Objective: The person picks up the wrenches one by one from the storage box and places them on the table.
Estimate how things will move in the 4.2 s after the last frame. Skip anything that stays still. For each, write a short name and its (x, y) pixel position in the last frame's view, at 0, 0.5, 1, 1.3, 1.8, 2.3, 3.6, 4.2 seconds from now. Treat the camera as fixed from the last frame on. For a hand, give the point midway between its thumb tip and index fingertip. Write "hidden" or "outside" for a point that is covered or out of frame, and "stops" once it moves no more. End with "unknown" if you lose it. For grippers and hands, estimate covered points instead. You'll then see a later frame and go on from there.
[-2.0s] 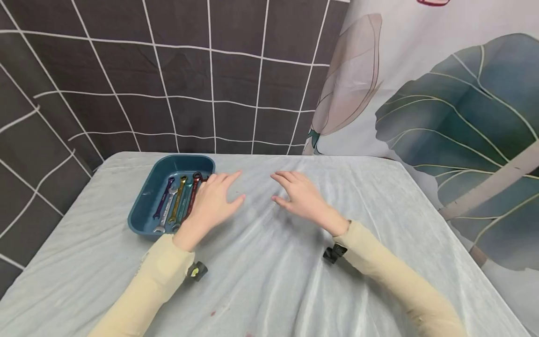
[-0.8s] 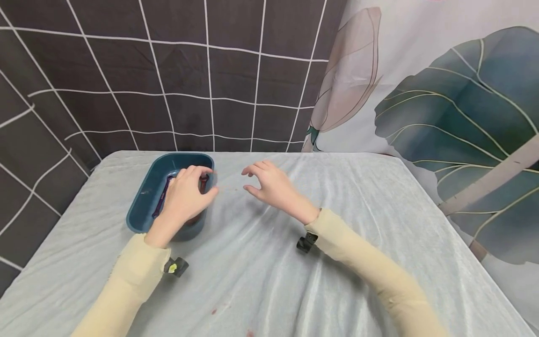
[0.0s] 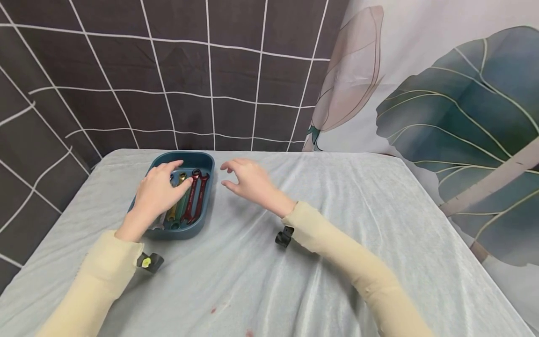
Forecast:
left hand: (188, 170) (169, 169) (154, 171) (148, 174) (143, 179) (146, 182) stops
right hand: (224, 175) (213, 172) (203, 171) (198, 171) (190, 172) (184, 173) (168, 178) (168, 173)

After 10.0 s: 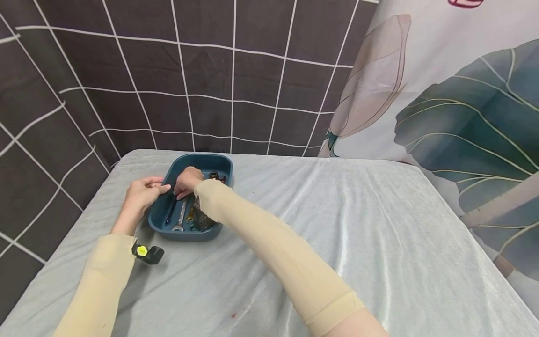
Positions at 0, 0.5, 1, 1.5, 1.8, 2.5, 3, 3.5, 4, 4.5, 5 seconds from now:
purple wrench: (173, 203) (174, 202) (181, 196) (182, 191) (185, 189) (195, 186) (205, 186) (214, 187) (222, 191) (230, 195) (235, 200)
right hand: (179, 192) (179, 190) (184, 184) (183, 180) (184, 178) (194, 176) (206, 174) (215, 175) (224, 178) (232, 182) (238, 188)

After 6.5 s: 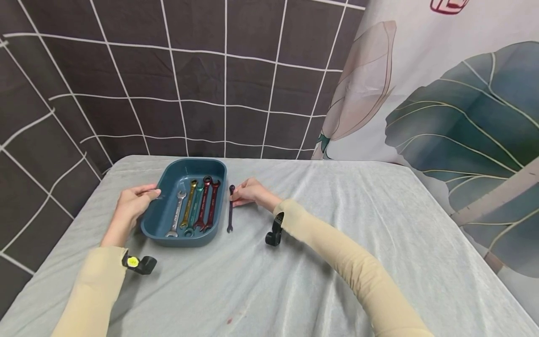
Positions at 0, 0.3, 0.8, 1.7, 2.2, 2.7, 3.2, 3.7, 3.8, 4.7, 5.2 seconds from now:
right hand: (233, 199) (233, 201) (233, 201) (235, 200) (235, 195) (234, 188) (233, 180) (229, 171) (226, 171) (204, 174) (196, 177)

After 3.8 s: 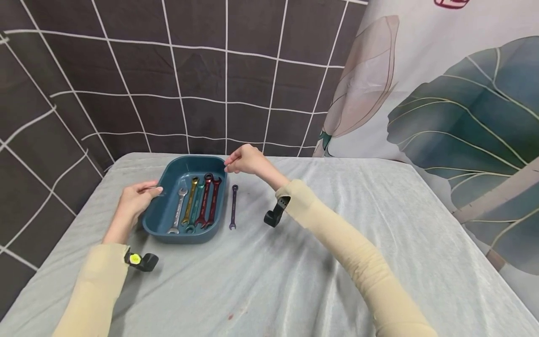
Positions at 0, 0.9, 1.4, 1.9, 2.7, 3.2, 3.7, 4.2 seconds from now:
right hand: (227, 168) (206, 171) (197, 174) (191, 175) (187, 186) (185, 192) (183, 196) (182, 200)

